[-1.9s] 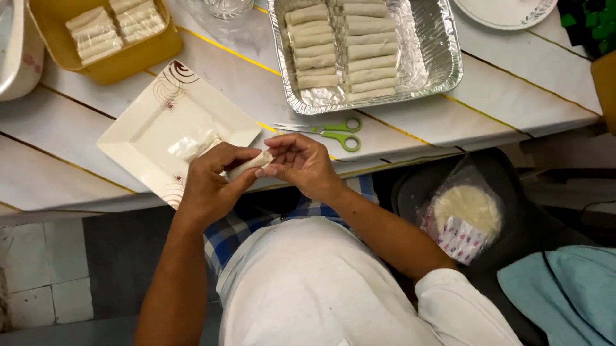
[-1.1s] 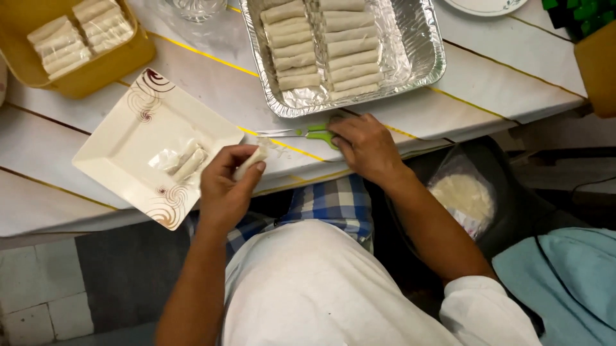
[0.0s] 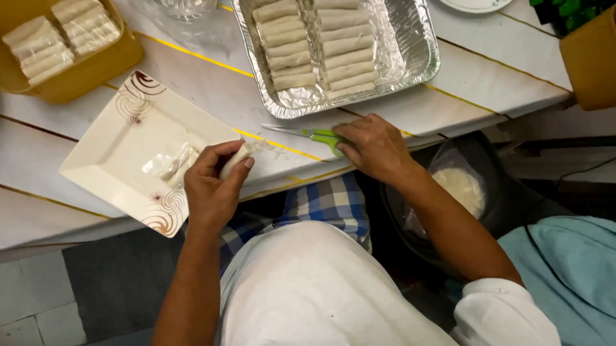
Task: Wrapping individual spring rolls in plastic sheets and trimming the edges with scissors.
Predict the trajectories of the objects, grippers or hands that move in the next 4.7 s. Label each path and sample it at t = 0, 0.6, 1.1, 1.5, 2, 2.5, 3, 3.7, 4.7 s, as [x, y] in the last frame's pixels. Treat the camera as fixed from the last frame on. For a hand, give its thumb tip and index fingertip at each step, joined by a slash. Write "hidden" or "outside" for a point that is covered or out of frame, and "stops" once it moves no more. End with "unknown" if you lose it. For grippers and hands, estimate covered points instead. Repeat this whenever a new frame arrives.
white spring roll: [236, 160] [222, 167] [218, 171] [220, 174] [221, 173] [225, 172] [225, 173] [230, 172] [231, 171]
green-handled scissors: [311, 135] [317, 142] [321, 142] [327, 143] [322, 162] [287, 189] [277, 194] [278, 192] [286, 192]
left hand: [252, 160]/[242, 144] [237, 166]/[225, 152] [233, 171]/[223, 155] [237, 173]/[224, 156] [236, 171]/[223, 156] [240, 171]/[228, 161] [241, 168]/[229, 160] [245, 169]/[235, 159] [246, 169]/[238, 159]
right hand: [339, 144]/[335, 132] [346, 154]/[341, 143] [352, 155]/[345, 145] [351, 158]/[348, 146] [341, 189]/[336, 165] [301, 220]/[286, 199] [292, 228]/[278, 205] [293, 227]/[281, 205] [299, 223]/[285, 204]

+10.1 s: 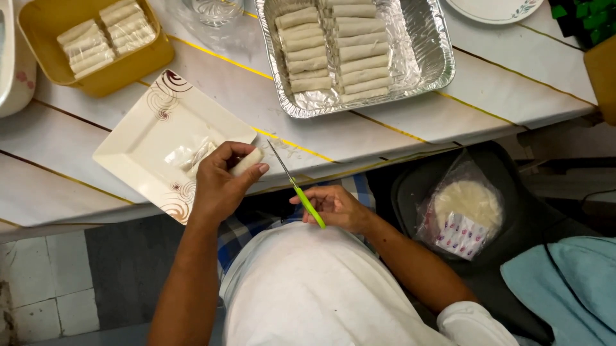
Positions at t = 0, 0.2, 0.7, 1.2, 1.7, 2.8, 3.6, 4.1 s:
right hand: [307, 220]/[294, 202] [308, 220]/[294, 201] [308, 222]/[304, 192] [307, 214]/[301, 184] [307, 212]/[300, 183] [303, 218]/[297, 189] stops

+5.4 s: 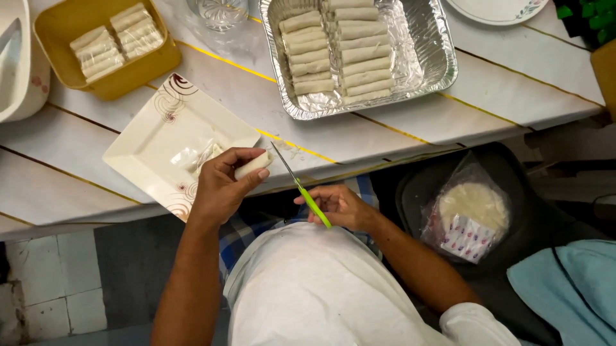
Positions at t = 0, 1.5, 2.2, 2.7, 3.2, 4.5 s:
white spring roll: [253, 165] [255, 167] [253, 167] [252, 166] [252, 166] [253, 179]
green-handled scissors: [300, 187] [297, 189] [301, 185] [299, 191] [299, 190] [332, 135]
left hand: [269, 173]/[261, 153] [268, 165]/[270, 153] [263, 168]/[265, 157] [268, 172]/[260, 153] [269, 174]/[259, 154] [270, 189]/[254, 164]
right hand: [313, 220]/[298, 201] [309, 222]/[296, 204] [312, 217]/[301, 201] [309, 224]/[296, 206] [313, 224]/[297, 206] [265, 187]/[260, 150]

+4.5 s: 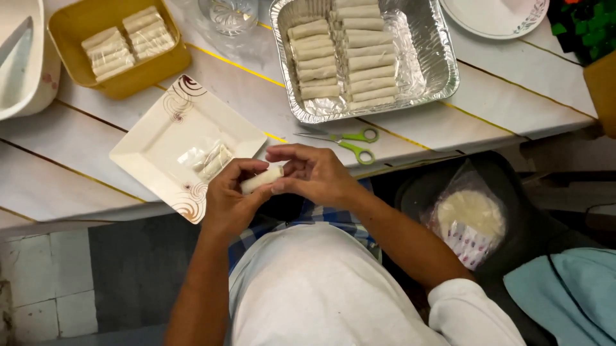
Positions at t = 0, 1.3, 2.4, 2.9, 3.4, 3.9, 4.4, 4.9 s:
white spring roll: [262, 179] [263, 173] [267, 175] [269, 175] [272, 171] [270, 177] stops
left hand: [278, 189]/[263, 164] [265, 179]/[259, 165] [264, 183]/[264, 169] [268, 178]/[270, 164] [268, 179]/[268, 166] [263, 182]/[266, 169] [267, 186]/[270, 172] [268, 184]/[272, 173]
right hand: [274, 187]/[269, 151] [276, 184]/[271, 155] [280, 180]/[278, 155] [279, 179]/[286, 152] [282, 183]/[288, 151] [283, 184]/[287, 166] [282, 184]/[285, 173] [282, 183]/[286, 166]

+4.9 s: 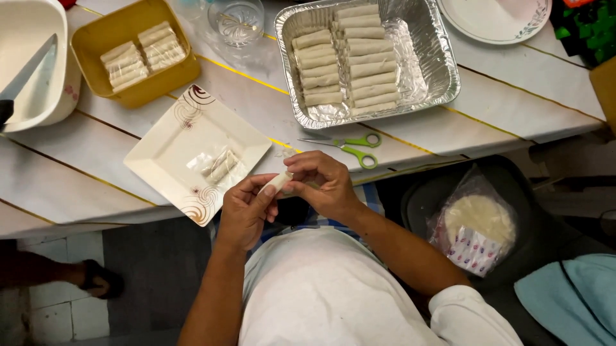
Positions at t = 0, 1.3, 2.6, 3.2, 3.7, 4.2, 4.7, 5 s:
white spring roll: [276, 183] [276, 184] [276, 190] [279, 185] [275, 187] [186, 162] [212, 168] [214, 169]
left hand: [272, 187]/[276, 176] [272, 185]/[277, 177] [278, 191]/[279, 183] [281, 192]/[275, 175] [280, 190]/[276, 179] [187, 162]/[186, 154] [218, 172]/[215, 165] [218, 167]/[215, 160]
right hand: [285, 186]/[289, 169] [286, 186]/[291, 175] [283, 197]/[278, 181] [288, 181]/[284, 174] [287, 179]/[277, 178] [279, 200]/[278, 175] [260, 206]/[255, 187] [262, 204]/[258, 186]

